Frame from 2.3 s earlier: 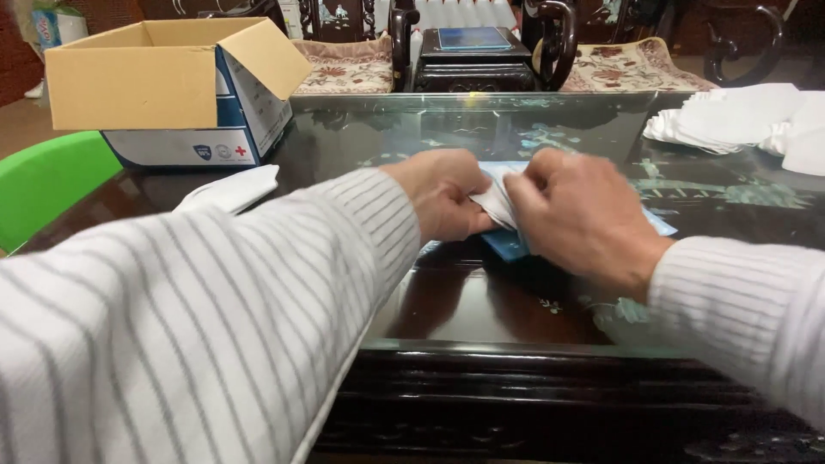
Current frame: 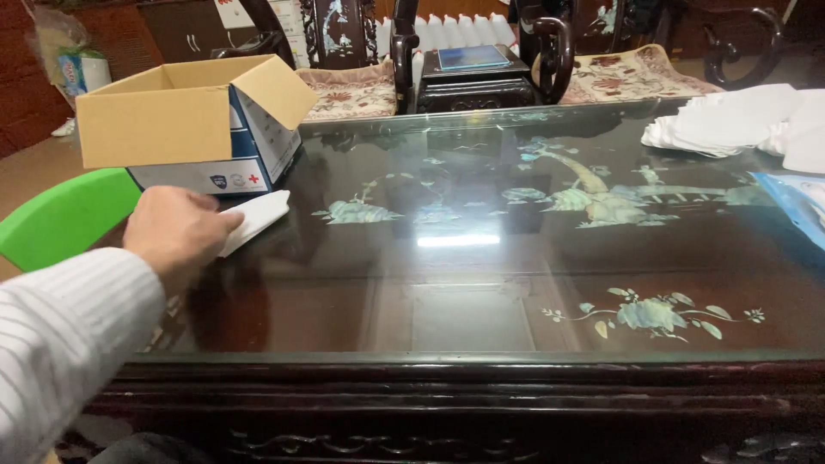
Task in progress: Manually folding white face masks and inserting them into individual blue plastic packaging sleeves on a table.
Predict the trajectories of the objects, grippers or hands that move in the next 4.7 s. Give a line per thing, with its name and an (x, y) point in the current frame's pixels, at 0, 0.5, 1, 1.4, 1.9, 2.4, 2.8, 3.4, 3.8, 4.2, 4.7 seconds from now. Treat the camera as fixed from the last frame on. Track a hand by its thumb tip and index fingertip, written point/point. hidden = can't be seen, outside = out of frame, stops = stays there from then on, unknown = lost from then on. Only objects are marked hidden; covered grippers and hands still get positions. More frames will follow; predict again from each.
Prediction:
blue and white plastic mask pouch: (799, 204) (799, 204) (799, 204) hidden hidden hidden hidden hidden (708, 204) (551, 203) (547, 232)
white face mask: (253, 217) (252, 219) (270, 157) (495, 176) (494, 173) (493, 186) (492, 205) (487, 207) (502, 200) (518, 205) hidden
left hand: (234, 213)/(231, 228) (248, 243)/(216, 240) (263, 176)/(251, 173) (478, 163)/(474, 180) (488, 203)/(490, 212) (449, 182)/(477, 196) (477, 192)/(478, 188) (468, 202)/(472, 195) (480, 198)/(481, 187) (507, 192)/(502, 195) (534, 180)/(549, 187)

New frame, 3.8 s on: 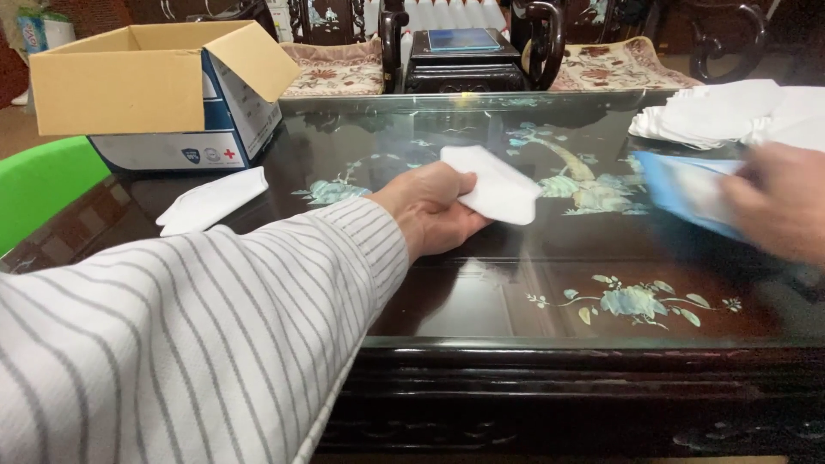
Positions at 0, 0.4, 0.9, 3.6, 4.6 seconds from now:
blue and white plastic mask pouch: (703, 193) (552, 185) (546, 216) (780, 211) (780, 211)
white face mask: (495, 184) (512, 190) hidden hidden hidden
white face mask: (214, 200) (214, 200) (214, 200) (266, 134) (492, 160)
left hand: (473, 181)/(474, 170) (501, 176)/(495, 179) (529, 164)/(544, 172) (248, 159)/(242, 157) (476, 191)/(471, 199)
right hand: (693, 172)/(711, 194) (543, 173)/(549, 199) (544, 171)/(547, 154) unknown

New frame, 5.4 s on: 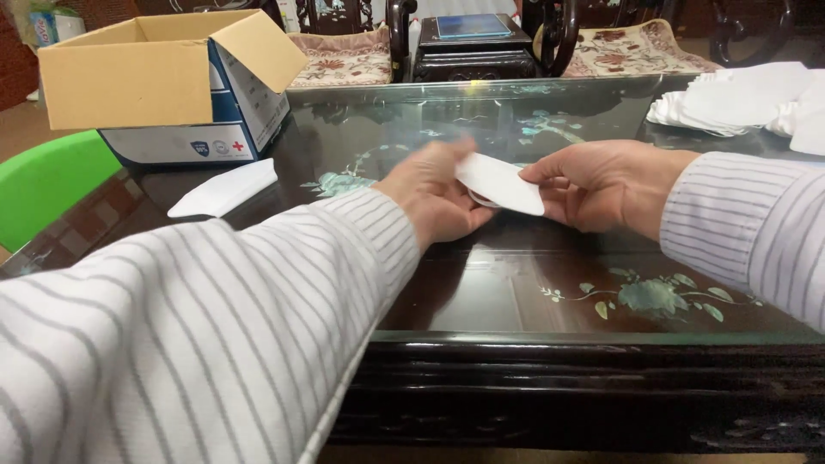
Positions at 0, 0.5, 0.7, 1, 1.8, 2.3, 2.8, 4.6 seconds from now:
blue and white plastic mask pouch: (811, 195) (811, 195) (781, 195) (719, 194) (556, 193) (568, 204) hidden outside
white face mask: (226, 189) (226, 189) (226, 189) (226, 189) (226, 189) (226, 189) (226, 189) (410, 81)
left hand: (437, 132)/(478, 162) (474, 168)/(469, 174) (476, 169)/(469, 176) (478, 168)/(471, 168) (498, 156)/(517, 158) (481, 224)/(483, 219) (498, 221)/(505, 223) (373, 122)/(365, 118)

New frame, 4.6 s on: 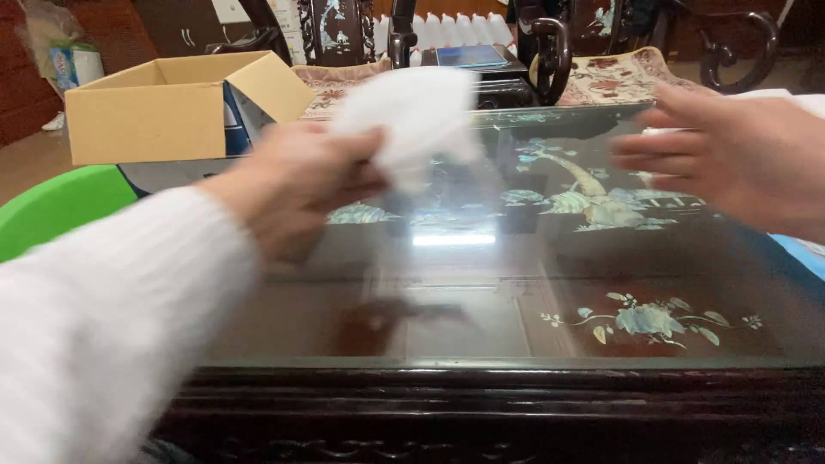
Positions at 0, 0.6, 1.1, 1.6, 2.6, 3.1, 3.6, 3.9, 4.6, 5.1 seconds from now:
blue and white plastic mask pouch: (804, 254) hidden hidden hidden hidden (611, 207) (506, 224) (532, 225) (539, 227) (540, 224)
white face mask: (410, 119) (502, 178) (518, 185) (510, 205) (502, 205) (538, 200) (470, 217) hidden hidden hidden
left hand: (376, 154)/(370, 150) (497, 198)/(487, 211) (494, 216)/(496, 209) (478, 152)/(492, 174) (489, 191)/(480, 200) (516, 181)/(503, 184) (462, 194)/(465, 197) (522, 171)/(508, 197) (513, 273)/(510, 242) (529, 209)/(496, 200)
right hand: (671, 94)/(672, 112) (522, 202)/(522, 213) (556, 200)/(518, 207) (524, 201)/(528, 202) unknown

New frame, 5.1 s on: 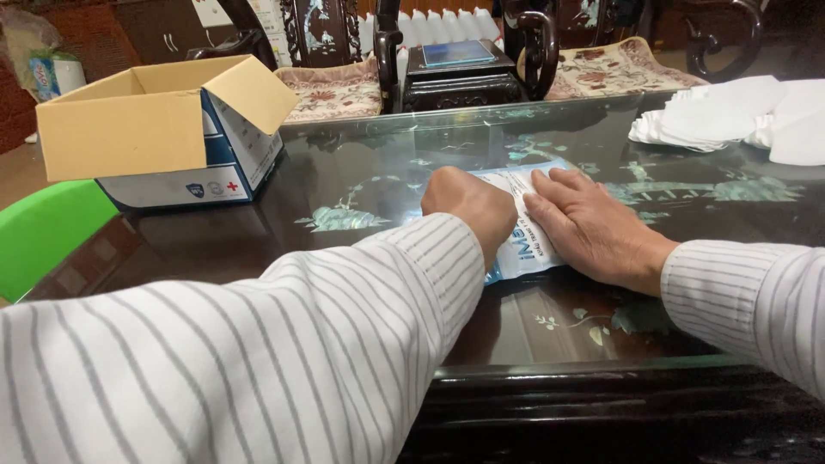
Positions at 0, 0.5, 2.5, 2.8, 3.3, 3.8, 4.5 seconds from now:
stack of white face masks: (697, 116) (697, 116) (698, 125) (688, 133) (680, 150) (518, 134) (256, 221)
left hand: (516, 208)/(482, 200) (491, 232)/(471, 220) (313, 130)/(306, 141) (387, 242)/(392, 246) (379, 249)/(387, 247) (534, 105)/(493, 143) (251, 232)/(200, 257)
right hand: (522, 192)/(525, 173) (514, 197)/(516, 173) (721, 121)/(712, 102) (685, 131)/(677, 120) (674, 163)/(659, 143) (516, 108)/(507, 116) (634, 236)/(672, 212)

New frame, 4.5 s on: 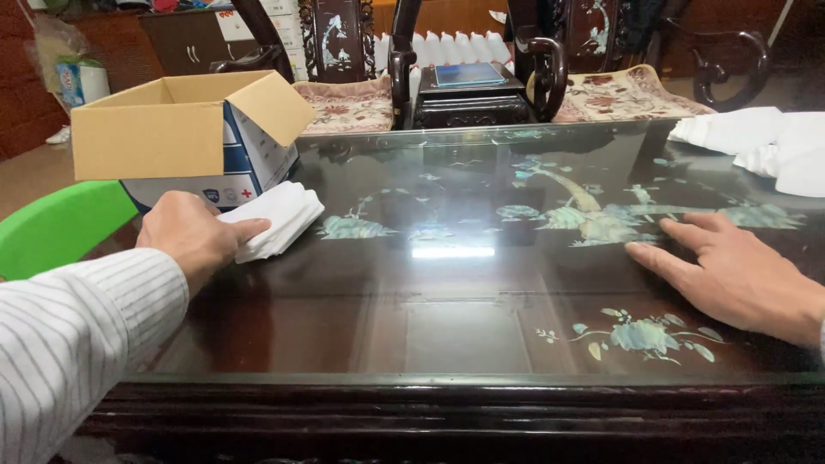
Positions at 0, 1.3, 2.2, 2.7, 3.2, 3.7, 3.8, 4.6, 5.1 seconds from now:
white face mask: hidden (501, 196) (501, 222) (503, 224) (504, 225) (510, 219) (532, 209) (494, 243) hidden
blue and white plastic mask pouch: hidden hidden hidden hidden (718, 204) (700, 217) (664, 213) (541, 241) (542, 243)
left hand: (269, 228)/(220, 249) (493, 221)/(489, 228) (485, 220)/(487, 213) (488, 214)/(474, 218) (489, 218)/(487, 218) (495, 218)/(497, 219) (511, 211)/(511, 208) (487, 206)/(505, 216) (460, 272)/(491, 273)
right hand: (630, 245)/(669, 225) (515, 221)/(515, 230) (631, 175)/(634, 185) unknown

